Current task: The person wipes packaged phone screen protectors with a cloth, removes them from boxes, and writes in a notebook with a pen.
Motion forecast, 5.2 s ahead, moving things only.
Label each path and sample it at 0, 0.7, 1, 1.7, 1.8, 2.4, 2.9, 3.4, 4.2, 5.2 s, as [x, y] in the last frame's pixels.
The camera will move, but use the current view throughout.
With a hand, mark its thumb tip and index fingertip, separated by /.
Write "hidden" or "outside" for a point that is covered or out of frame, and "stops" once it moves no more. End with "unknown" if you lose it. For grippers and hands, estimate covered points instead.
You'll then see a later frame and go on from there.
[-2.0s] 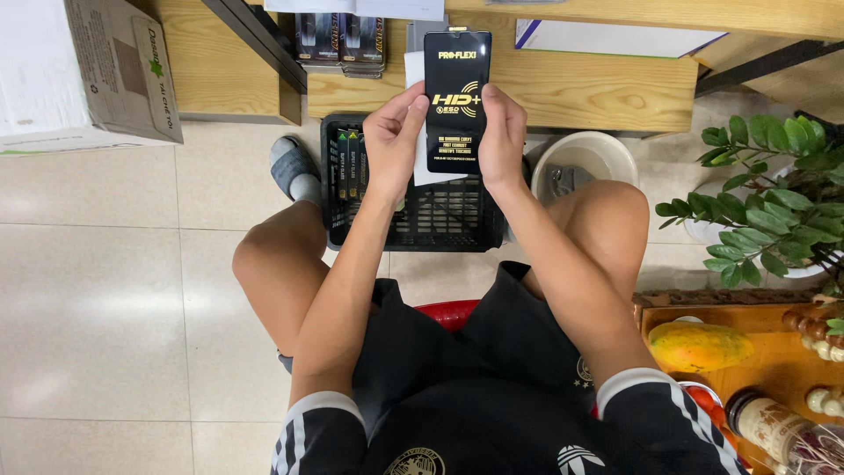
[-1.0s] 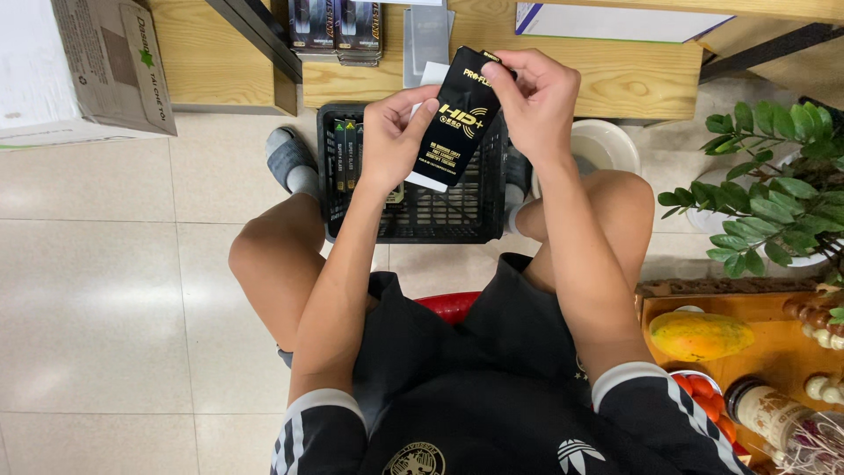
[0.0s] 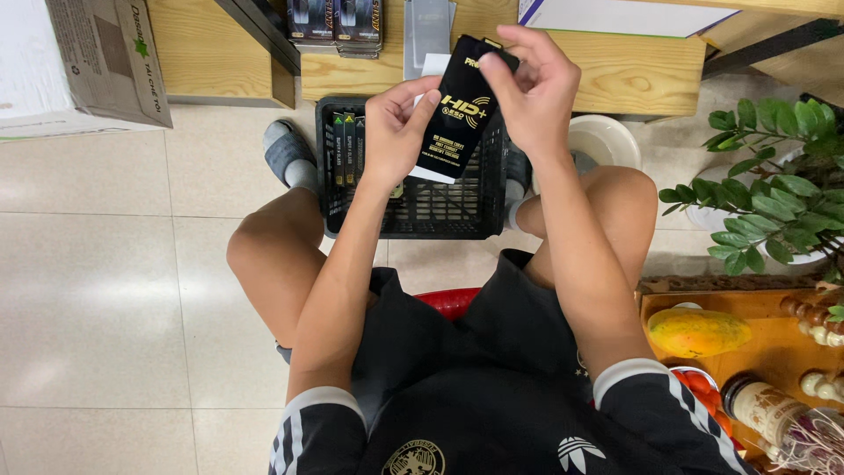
black Pro-Flexi screen protector: [464, 107] [464, 102] [441, 82] [422, 62] [421, 70] [418, 79] [421, 82] [433, 78] [562, 37] [511, 70]
white protective sleeve: [426, 121] [428, 119] [398, 75] [414, 56] [398, 77] [386, 81] [385, 86] [392, 73] [454, 122] [464, 154]
left hand: [437, 95]/[445, 82] [433, 91]/[440, 76] [403, 75]/[361, 41] [413, 78]/[423, 55] [401, 74]/[416, 69] [385, 61]/[399, 44] [386, 63]/[401, 51] [404, 68]/[399, 52] [463, 113]/[448, 135] [480, 137]/[482, 144]
right hand: [491, 56]/[497, 34] [533, 38]/[507, 32] [466, 83]/[473, 112] [441, 101]/[430, 78] [447, 96]/[433, 74] [459, 82]/[451, 70] [459, 85]/[451, 72] [447, 91]/[462, 54] [603, 36]/[546, 8] [602, 50]/outside

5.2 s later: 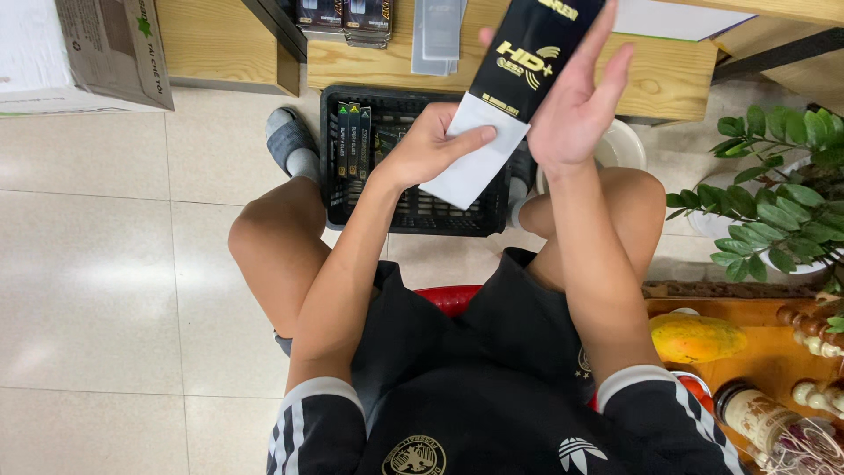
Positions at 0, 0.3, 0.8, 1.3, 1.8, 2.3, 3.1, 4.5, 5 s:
black Pro-Flexi screen protector: [526, 66] [508, 102] hidden hidden hidden hidden hidden hidden hidden
white protective sleeve: [473, 150] [484, 163] [419, 92] [443, 79] [451, 35] [454, 40] [444, 34] hidden [445, 51]
open lined notebook: hidden hidden hidden hidden [461, 5] [461, 5] [461, 5] [379, 36] [609, 217]
left hand: [491, 134]/[492, 141] [497, 135]/[501, 142] [416, 58]/[420, 60] [423, 77]/[419, 61] [494, 133]/[499, 112] [488, 123]/[487, 104] [503, 138]/[497, 115] [423, 126]/[428, 134] [519, 211]/[550, 187]
right hand: [622, 50]/outside [605, 47]/[528, 45] [452, 102]/[448, 89] [450, 103]/[458, 99] [457, 46]/[470, 45] [434, 52]/[487, 38] [423, 71]/[472, 49] [481, 10]/outside [660, 270]/[652, 255]

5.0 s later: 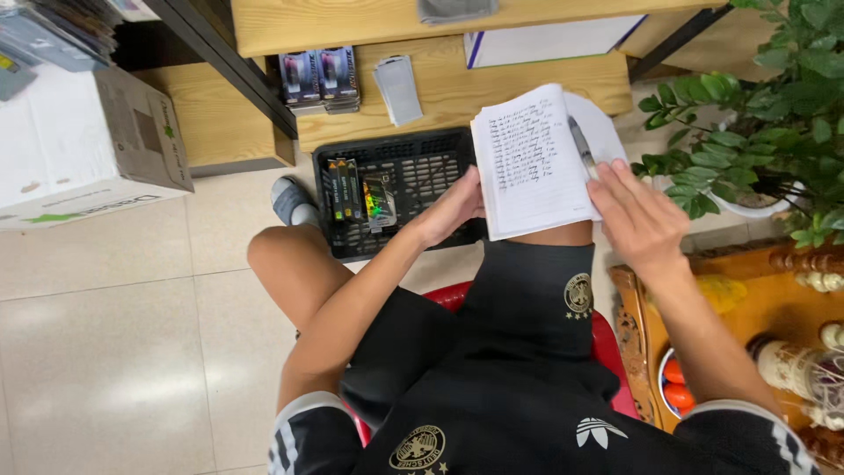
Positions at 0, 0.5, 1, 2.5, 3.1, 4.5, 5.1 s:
open lined notebook: [543, 161] [556, 210] [541, 206] [528, 176] stops
clear and black pen: [583, 149] [593, 249] [704, 269] [600, 262] [569, 228] [543, 236] [544, 237]
left hand: [478, 175]/[503, 163] [522, 245]/[518, 214] [523, 241]/[523, 225] [510, 214]/[499, 188] [508, 216]/[505, 215] [502, 218]/[504, 237] [501, 221]/[503, 239]
right hand: [595, 190]/[587, 183] [609, 282]/[593, 268] [732, 269]/[675, 285] [607, 255]/[562, 249] [531, 207]/[535, 209] [509, 210]/[514, 216] [509, 210]/[514, 217]

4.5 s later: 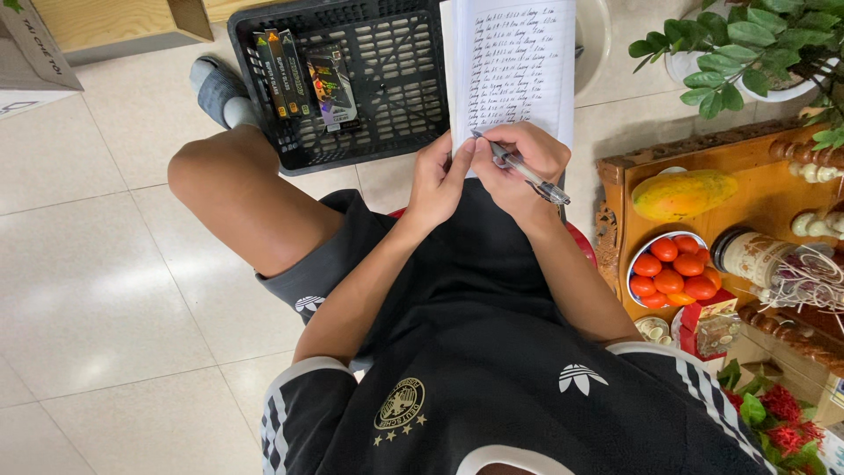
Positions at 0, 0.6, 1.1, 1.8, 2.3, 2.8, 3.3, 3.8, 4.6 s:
right hand: [479, 132]/[486, 139] [479, 133]/[486, 142] [481, 134]/[488, 144] [488, 134]/[492, 143] [490, 135]/[494, 144] [490, 134]/[495, 143] [499, 135]/[503, 143] [498, 134]/[501, 141] [505, 134]/[506, 144]

